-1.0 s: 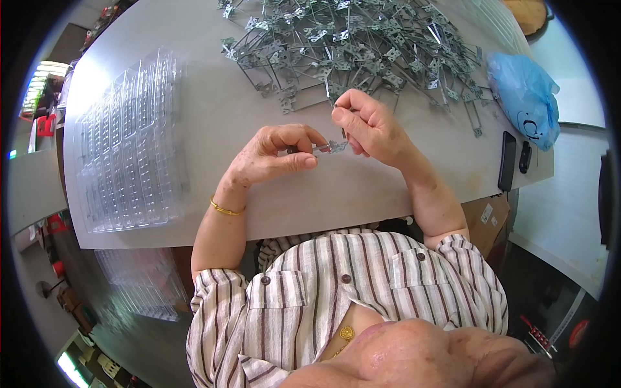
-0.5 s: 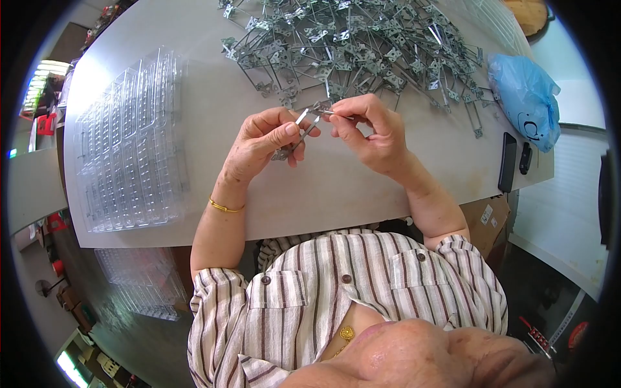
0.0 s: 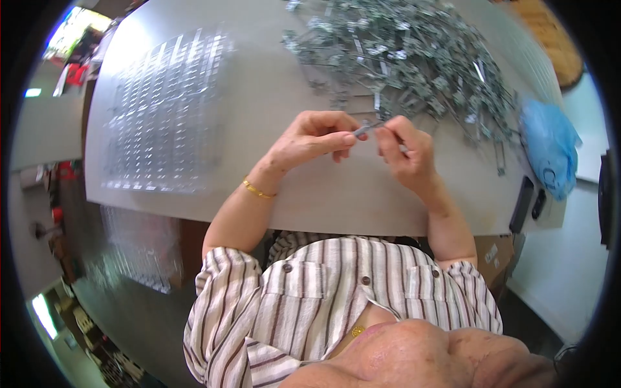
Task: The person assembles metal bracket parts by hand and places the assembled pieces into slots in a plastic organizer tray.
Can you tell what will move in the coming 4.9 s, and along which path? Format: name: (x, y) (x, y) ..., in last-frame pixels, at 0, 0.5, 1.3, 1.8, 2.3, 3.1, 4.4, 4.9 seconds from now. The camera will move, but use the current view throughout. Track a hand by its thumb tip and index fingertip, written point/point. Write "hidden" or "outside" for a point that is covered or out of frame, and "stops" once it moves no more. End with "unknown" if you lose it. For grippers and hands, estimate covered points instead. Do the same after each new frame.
metal bracket assembly: (365, 129) (370, 132) (375, 121) (370, 117) (228, 84) (105, 155) (113, 146) (113, 146)
small metal pin: (402, 147) hidden hidden hidden hidden (336, 136) (335, 139) (349, 133)
left hand: (353, 138)/(350, 145) (359, 148)/(357, 143) (348, 119)/(353, 113) (343, 118)/(346, 117) (221, 97)/(223, 95) (111, 156)/(112, 156) (111, 148)/(112, 148) (256, 139)/(254, 134)
right hand: (379, 132)/(385, 137) (395, 125)/(386, 129) (422, 113)/(410, 117) (423, 105)/(411, 110) (374, 120)/(370, 128) (346, 137)/(349, 143) (344, 139)/(346, 147) (363, 138)/(363, 134)

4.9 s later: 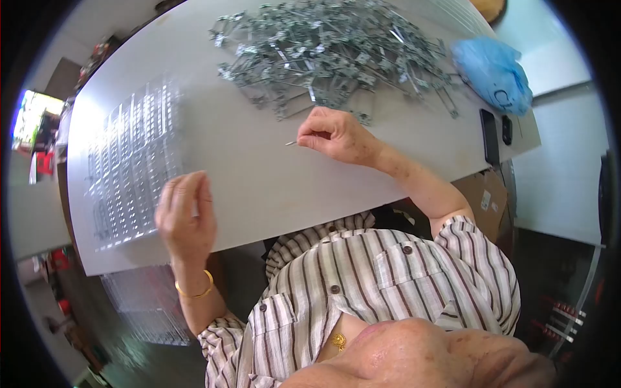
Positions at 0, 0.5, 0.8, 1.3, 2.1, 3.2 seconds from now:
small metal pin: (292, 143) (374, 117) (368, 113) stops
left hand: (202, 178)/(199, 174) (281, 178)/(280, 176) (285, 175)/(284, 173) (286, 175)/(284, 172) (443, 307)/(471, 278) (342, 194)/(351, 191)
right hand: (307, 143)/(306, 139) (383, 123)/(384, 119) (377, 117)/(378, 114) (378, 116)/(380, 109) (467, 152)/(465, 144) (395, 237)/(406, 236)

